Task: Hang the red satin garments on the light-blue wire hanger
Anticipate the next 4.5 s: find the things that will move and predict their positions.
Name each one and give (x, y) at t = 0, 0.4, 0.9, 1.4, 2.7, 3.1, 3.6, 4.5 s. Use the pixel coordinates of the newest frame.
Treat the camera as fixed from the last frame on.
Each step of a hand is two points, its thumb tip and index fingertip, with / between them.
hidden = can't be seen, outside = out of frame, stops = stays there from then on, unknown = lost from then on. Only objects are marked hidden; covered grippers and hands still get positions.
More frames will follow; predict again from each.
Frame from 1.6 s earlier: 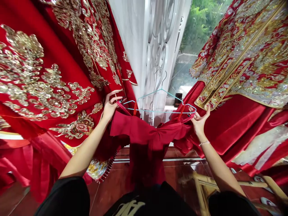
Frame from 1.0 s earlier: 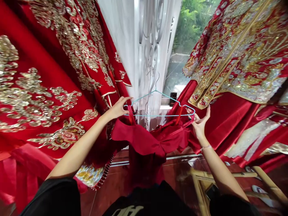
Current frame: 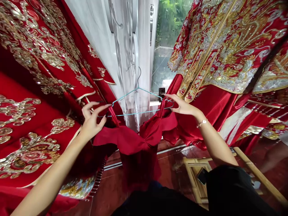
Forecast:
red satin dress: (139, 147) (137, 146) (133, 145) (135, 146) (142, 146) (141, 139) (138, 142) (138, 140)
left hand: (107, 116)/(108, 105) (105, 133)/(97, 138) (110, 102)/(108, 99) (126, 96)/(126, 91) (128, 101)/(131, 87) (125, 140)/(129, 131) (131, 104)/(128, 87) (123, 108)/(124, 91)
right hand: (171, 109)/(164, 95) (164, 101)/(158, 94) (167, 101)/(160, 95) (166, 108)/(163, 99) (165, 72)/(159, 68) (165, 109)/(160, 102) (154, 103)/(153, 92) (161, 106)/(159, 99)

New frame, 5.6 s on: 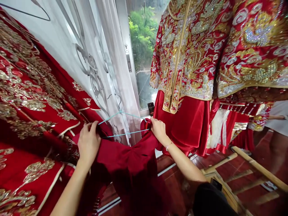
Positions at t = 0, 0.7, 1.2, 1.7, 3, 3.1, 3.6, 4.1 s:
red satin dress: (133, 163) (130, 166) (130, 175) (131, 172) (130, 169) (130, 166) (129, 170) (131, 175)
light-blue wire hanger: (122, 122) (124, 120) (127, 120) (127, 121) (128, 122) (129, 122) (128, 123) (133, 122)
left hand: (97, 132)/(100, 120) (90, 135)/(91, 128) (99, 136)/(100, 125) (101, 135)/(101, 125) (95, 133)/(99, 121) (89, 133)/(94, 123) (84, 138)/(92, 133) (93, 139)/(103, 137)
right hand: (155, 124)/(150, 122) (154, 120)/(154, 118) (153, 124)/(152, 123) (153, 122)/(153, 123) (155, 119)/(156, 120) (155, 119)/(157, 121) (158, 120)/(156, 123) (165, 136)/(166, 135)

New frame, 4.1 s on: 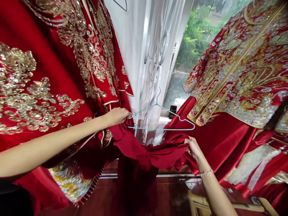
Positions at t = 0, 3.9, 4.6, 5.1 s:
red satin dress: (142, 161) (137, 180) (152, 171) (158, 158)
light-blue wire hanger: (157, 116) (148, 112) stops
left hand: (123, 116)/(129, 118) (143, 167)/(140, 174) (122, 171)/(125, 165) (129, 187)/(138, 174)
right hand: (184, 142)/(185, 142) (148, 168)/(145, 167) (183, 141)/(182, 137) (171, 119)/(172, 116)

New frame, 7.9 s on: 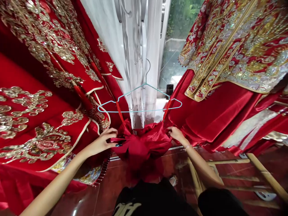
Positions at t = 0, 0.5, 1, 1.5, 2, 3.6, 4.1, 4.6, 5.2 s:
red satin dress: (143, 150) (140, 151) (144, 143) (145, 144) (139, 143) (143, 140) (140, 140) (143, 140) (140, 141)
left hand: (119, 143)/(117, 142) (104, 129)/(106, 126) (104, 106)/(97, 100) (117, 96)/(114, 83) (110, 109)/(110, 95) (119, 87)/(117, 90) (105, 102)/(105, 102) unknown
right hand: (169, 133)/(166, 130) (178, 125)/(177, 118) unknown

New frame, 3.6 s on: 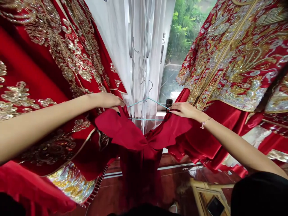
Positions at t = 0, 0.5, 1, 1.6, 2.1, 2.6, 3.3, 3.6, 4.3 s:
left hand: (124, 100)/(121, 103) (110, 112)/(110, 113) unknown
right hand: (169, 111)/(168, 112) (167, 109)/(166, 110) (166, 109)/(165, 110) (166, 110)/(164, 110) (164, 110)/(163, 111) (164, 110)/(163, 111) (162, 111)/(162, 113) (160, 112)/(159, 113) (166, 110)/(166, 112)

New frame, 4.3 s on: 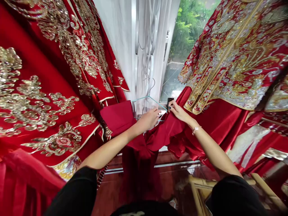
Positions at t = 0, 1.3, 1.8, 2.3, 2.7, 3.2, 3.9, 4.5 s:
left hand: (158, 116)/(162, 115) (154, 114)/(157, 113) (161, 110)/(163, 109) unknown
right hand: (168, 108)/(168, 110) (165, 109)/(165, 102) (167, 108)/(165, 102) (160, 109)/(157, 101) (163, 114)/(164, 104) (170, 120)/(171, 109) (176, 121)/(173, 115) (181, 118)/(180, 116)

